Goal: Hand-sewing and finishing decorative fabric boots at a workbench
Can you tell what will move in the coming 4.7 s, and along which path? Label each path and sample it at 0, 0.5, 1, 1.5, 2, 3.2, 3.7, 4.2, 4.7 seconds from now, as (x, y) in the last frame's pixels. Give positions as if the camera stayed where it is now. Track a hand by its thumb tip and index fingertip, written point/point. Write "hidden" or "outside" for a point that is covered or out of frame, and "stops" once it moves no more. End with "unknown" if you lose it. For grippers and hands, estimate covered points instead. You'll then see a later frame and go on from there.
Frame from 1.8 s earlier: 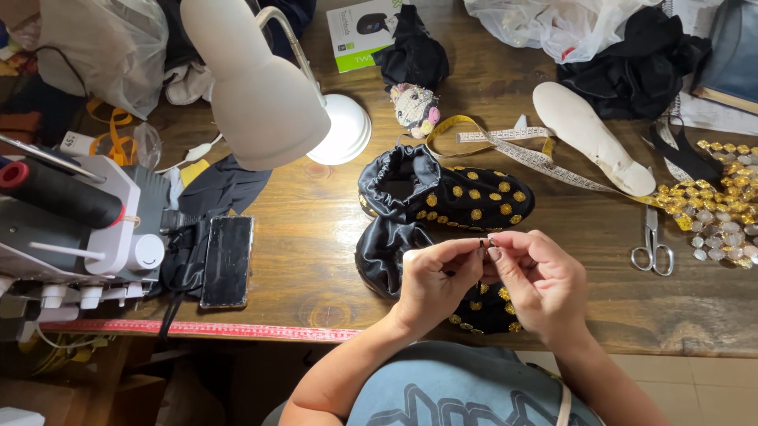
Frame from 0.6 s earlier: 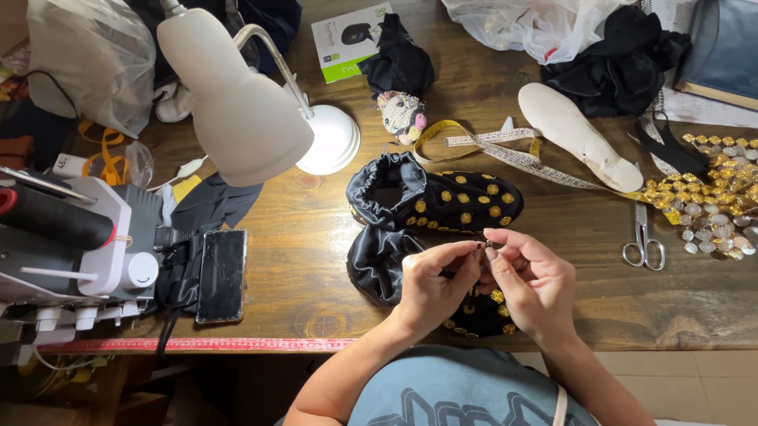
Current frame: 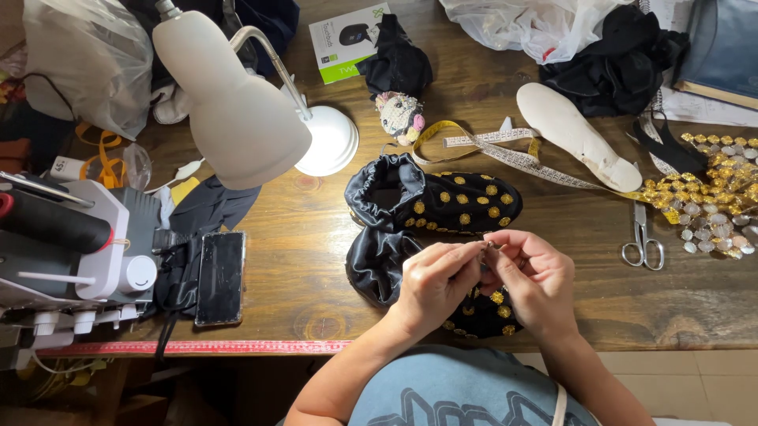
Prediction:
black elastic cord: (480, 272) (481, 276) (482, 268) (483, 259) (482, 252) hidden (553, 262) (581, 251) (568, 258)
small metal safety pin: (488, 244) (488, 248) (486, 244) (482, 239) (473, 233) hidden hidden hidden hidden
left hand: (477, 254)/(484, 246) (475, 253)/(481, 245) (476, 255)/(480, 246) (470, 256)/(477, 246) (470, 250)/(473, 233) (400, 305)/(389, 295) (350, 267)/(343, 267) (399, 291)/(387, 292) (425, 276)/(415, 282)

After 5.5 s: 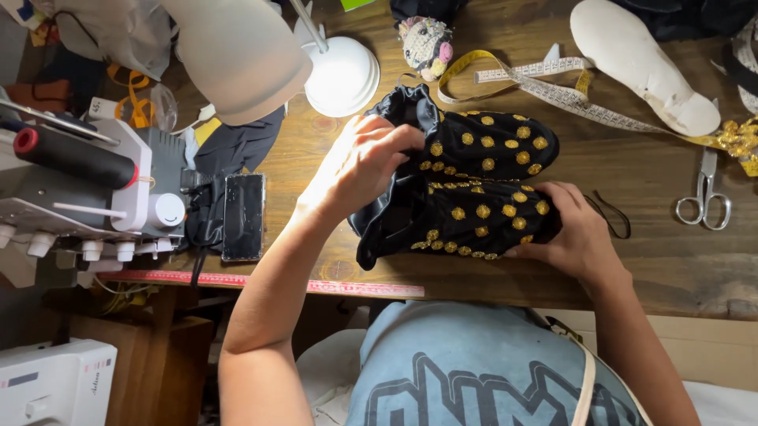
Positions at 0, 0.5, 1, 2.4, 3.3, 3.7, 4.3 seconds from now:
black boot with gold sequins, loose cuff: (456, 219) (459, 213) (456, 212) (405, 217) (414, 223) (417, 222) (424, 225)
black boot with gold sequins, gathered cuff: (468, 140) (468, 136) (457, 128) stops
left hand: (406, 155)/(417, 146) (408, 179)/(427, 121) (400, 171)/(386, 138) (367, 220)/(372, 167) (400, 182)/(402, 175) (388, 142)/(386, 134) (395, 182)/(392, 166)
right hand: (510, 256)/(538, 187) (503, 249)/(532, 180) (512, 255)/(550, 179) (399, 174)/(401, 161) (438, 174)/(441, 179) (429, 168)/(430, 163) (431, 165)/(432, 165)

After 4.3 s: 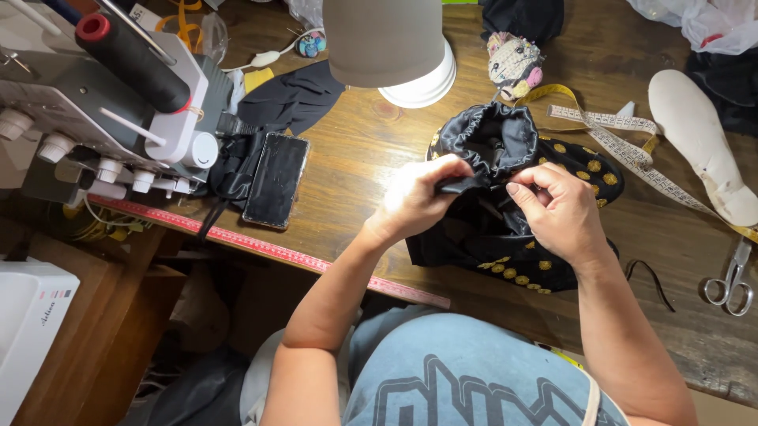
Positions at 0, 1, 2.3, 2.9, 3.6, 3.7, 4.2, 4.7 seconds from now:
black elastic cord: (646, 270) (649, 268) (656, 282) hidden hidden hidden hidden hidden
left hand: (467, 191)/(473, 174) (464, 188)/(472, 181) (485, 193)/(486, 186) (492, 181)/(501, 144) (480, 172)/(481, 163) (478, 178)/(472, 159) (470, 181)/(470, 176) (462, 169)/(457, 168)
right hand: (513, 184)/(512, 184) (506, 192)/(506, 185) (493, 177)/(490, 179) (481, 179)/(480, 165) (478, 179)/(481, 170) (481, 178)/(484, 173) (469, 180)/(475, 168) (480, 184)/(473, 162)

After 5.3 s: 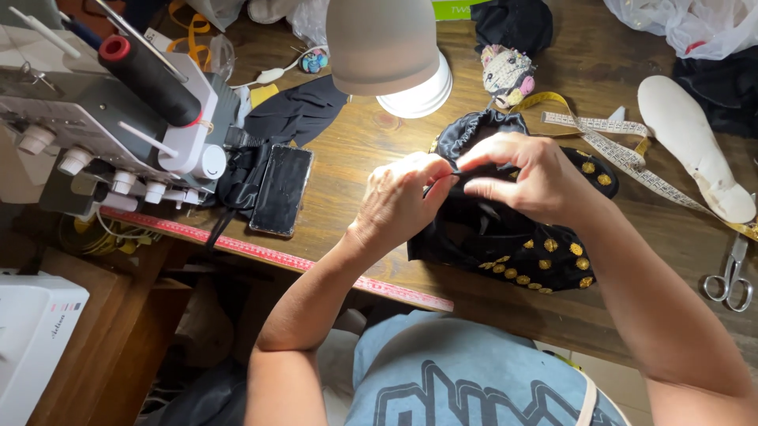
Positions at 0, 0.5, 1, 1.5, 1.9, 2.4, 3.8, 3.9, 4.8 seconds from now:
black boot with gold sequins, loose cuff: (503, 243) (498, 240) (505, 244) (503, 241) (503, 241) (503, 241) (505, 243) (506, 248) (492, 267)
black elastic cord: hidden hidden (637, 277) (564, 292) (577, 292) (577, 298) (590, 304) (585, 310) (589, 305)
small metal safety pin: hidden hidden hidden (535, 224) (593, 247) (589, 252) (502, 317) (507, 324) (524, 311)
left hand: (448, 178)/(444, 180) (438, 187)/(436, 188) (443, 212)/(446, 210) (462, 143)/(465, 105) (498, 88)/(494, 88) (495, 82)/(498, 85) (456, 210)/(454, 188) (454, 224)/(457, 191) (534, 302)/(543, 304)
right hand: (468, 181)/(460, 165) (455, 178)/(455, 168) (494, 217)/(483, 204) (565, 225)/(546, 207) (604, 251)/(608, 241) (595, 258)/(603, 252) (518, 321)/(511, 313) (519, 330)/(512, 327) (525, 323)/(521, 329)

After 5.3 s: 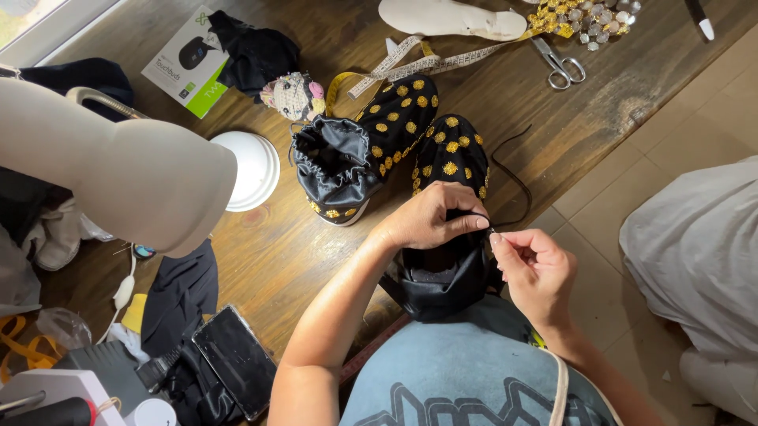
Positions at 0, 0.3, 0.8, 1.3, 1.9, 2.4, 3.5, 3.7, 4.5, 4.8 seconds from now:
black elastic cord: (516, 181) (512, 181) (510, 171) (514, 170) (509, 170) (500, 167) (501, 164) (507, 165) (491, 162) (493, 160)
left hand: (489, 222)/(491, 224) (485, 222)/(487, 224) (485, 233)/(485, 225) (471, 228)/(472, 221) (478, 225)/(474, 215) (468, 217)/(468, 205) (457, 223)/(459, 217) (458, 225)/(458, 216) (458, 210)/(453, 199) (450, 211)/(443, 201)
right hand: (499, 237)/(501, 241) (493, 235)/(495, 239) (470, 235)/(482, 226) (456, 238)/(471, 232) (470, 221)/(474, 215) (474, 217)/(480, 218) (463, 216)/(465, 212) (456, 220)/(458, 212) (458, 211)/(457, 200) (460, 208)/(460, 202)

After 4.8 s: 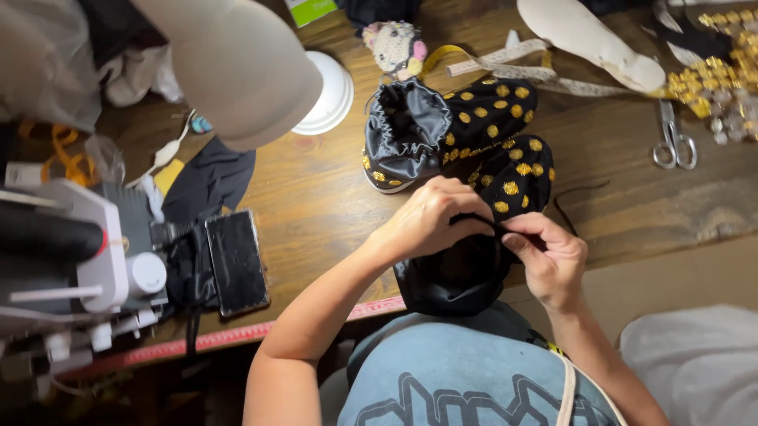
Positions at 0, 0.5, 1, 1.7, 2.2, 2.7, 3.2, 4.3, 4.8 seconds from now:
black elastic cord: (561, 204) (560, 223) (582, 199) (578, 224) (574, 247) (576, 248) (568, 246) (557, 281) (555, 286)
left hand: (495, 231)/(492, 218) (499, 227)/(487, 203) (494, 219)/(491, 215) (470, 223)/(469, 216) (474, 230)/(460, 197) (480, 222)/(468, 211) (473, 211)/(466, 208) (460, 215)/(449, 205) (462, 211)/(453, 203)
right hand: (503, 232)/(506, 227) (500, 232)/(504, 218) (500, 240)/(513, 231) (480, 222)/(479, 220) (479, 217)/(474, 214) (473, 219)/(464, 211) (472, 210)/(470, 200) (471, 207)/(467, 201) (469, 214)/(467, 207)

